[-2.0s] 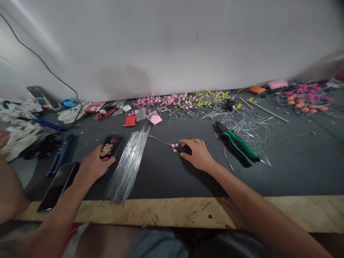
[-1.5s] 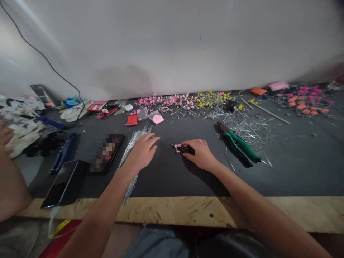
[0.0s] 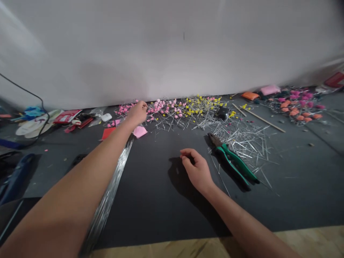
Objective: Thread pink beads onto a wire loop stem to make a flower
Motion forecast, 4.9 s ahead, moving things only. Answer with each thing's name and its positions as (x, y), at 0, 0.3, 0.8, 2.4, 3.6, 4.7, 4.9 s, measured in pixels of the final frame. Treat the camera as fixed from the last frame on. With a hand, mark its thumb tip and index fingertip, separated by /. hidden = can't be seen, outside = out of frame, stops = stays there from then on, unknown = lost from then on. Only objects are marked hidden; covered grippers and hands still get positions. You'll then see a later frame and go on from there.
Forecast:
wire stem with pink flower beads: hidden hidden hidden hidden hidden (151, 101) (155, 94)
left hand: (146, 108)/(148, 108) (147, 105)/(149, 105) (129, 112)/(130, 108) (146, 108)/(148, 108) (136, 113)/(134, 109) (147, 104)/(147, 104) (147, 102)/(146, 100)

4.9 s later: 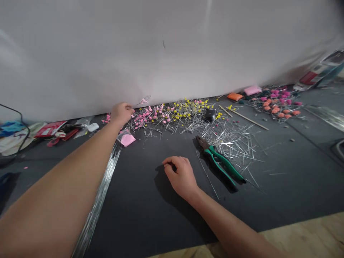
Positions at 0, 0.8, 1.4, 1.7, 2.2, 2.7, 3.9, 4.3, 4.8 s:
small clear bag with pink contents: (127, 139) (127, 139) (127, 139) (130, 143) (132, 145) (134, 147) (160, 163) (159, 161) (159, 160)
left hand: (134, 110)/(134, 108) (123, 134)/(121, 131) (124, 139)/(124, 132) (121, 137)/(120, 131) (133, 141)/(128, 136) (134, 143)/(131, 144) (165, 170)/(166, 162) (167, 169)/(168, 163) (170, 172)/(169, 164)
right hand: (169, 165)/(162, 165) (169, 167)/(164, 166) (170, 166)/(164, 166) (170, 167)/(164, 167) (170, 167)/(164, 167) (170, 167)/(164, 167) (169, 165)/(169, 163) stops

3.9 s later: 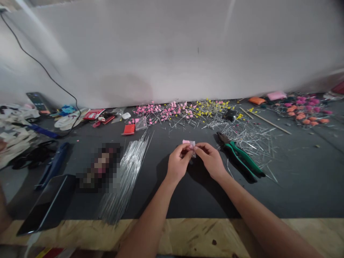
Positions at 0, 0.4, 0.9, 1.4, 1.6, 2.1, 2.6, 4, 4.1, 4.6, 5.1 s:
small clear bag with pink contents: (189, 145) (188, 143) (189, 142) (189, 143) (189, 143) (192, 143) (193, 144) (198, 146) (198, 147) (196, 159) (197, 158)
left hand: (192, 152)/(192, 145) (193, 151)/(194, 146) (196, 154)/(195, 147) (194, 152)/(194, 146) (194, 153)/(194, 146) (193, 154)/(195, 150) (194, 153)/(197, 151) (199, 155)/(200, 152) (197, 153)/(200, 153) (194, 152)/(193, 155) (193, 151)/(191, 155)
right hand: (196, 147)/(195, 147) (197, 147)/(196, 146) (196, 149)/(195, 147) (197, 148)/(194, 147) (196, 149)/(194, 148) (197, 152)/(195, 152) (196, 149)/(194, 154) (201, 149)/(201, 151) (201, 149)/(202, 144) (198, 151)/(197, 151) (200, 149)/(200, 152)

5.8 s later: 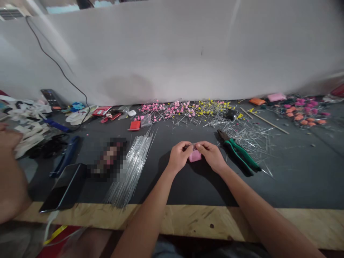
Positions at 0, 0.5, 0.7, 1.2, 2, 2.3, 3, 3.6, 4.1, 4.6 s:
small clear bag with pink contents: (195, 154) (169, 124) (165, 123) stops
green-handled pliers: (237, 150) (237, 150) (237, 150) (237, 150) (232, 147) (232, 144) (230, 185) (218, 186) (206, 156) (201, 152)
thin silver wire: hidden hidden hidden hidden hidden hidden (193, 158) (197, 158) (177, 146) (182, 139)
left hand: (193, 147)/(194, 148) (164, 120)/(162, 119) (152, 124)/(148, 123) (141, 161)/(139, 163) (138, 158)/(135, 159) (137, 154)/(135, 158) (187, 163)/(192, 164) (187, 165)/(191, 165) (194, 156)/(195, 153) (185, 138)/(186, 137)
right hand: (197, 146)/(194, 147) (199, 143)/(197, 140) (199, 143)/(197, 141) (202, 158)/(200, 157) (230, 153)/(234, 144) (232, 150)/(233, 147) (234, 193)/(221, 181) (221, 197)/(212, 185) (207, 169)/(203, 164) (201, 162)/(196, 155)

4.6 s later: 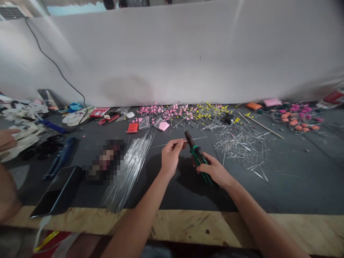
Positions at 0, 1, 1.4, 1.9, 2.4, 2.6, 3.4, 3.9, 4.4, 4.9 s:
green-handled pliers: (198, 156) (198, 158) (196, 158) (196, 158) (196, 158) (194, 157) (195, 156) (197, 157) (215, 149) (227, 144)
thin silver wire: (180, 143) (179, 144) (179, 142) (179, 142) (178, 142) (178, 142) (175, 144) (169, 152) (174, 140) (178, 145)
left hand: (182, 142)/(183, 141) (182, 144)/(183, 143) (182, 143)/(182, 141) (180, 143)/(181, 141) (179, 143)/(180, 140) (180, 143)/(181, 141) (180, 143)/(181, 142) (181, 146)/(184, 144) (171, 140)/(171, 140) (180, 145)/(180, 145)

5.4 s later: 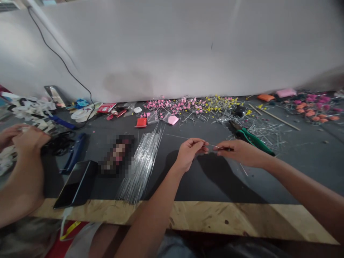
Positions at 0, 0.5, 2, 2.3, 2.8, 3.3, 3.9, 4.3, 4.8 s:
green-handled pliers: (249, 138) (249, 138) (249, 138) (248, 137) (244, 134) (231, 156) (223, 157) (219, 157) (204, 147)
thin silver wire: (196, 141) (197, 141) (201, 135) (196, 137) (189, 136) (187, 135) (187, 134) (188, 133) (181, 133)
left hand: (204, 142)/(204, 143) (206, 144)/(206, 145) (208, 147)/(208, 146) (206, 145)/(206, 144) (197, 139)/(198, 140) (195, 139)/(195, 139) (194, 139)/(195, 139) (195, 138)/(199, 139) (193, 137)/(192, 135)
right hand: (219, 153)/(214, 150) (212, 152)/(210, 156) (261, 129)/(264, 129) (244, 145)/(250, 135) (245, 141)/(246, 138) (239, 166)/(233, 164) unknown

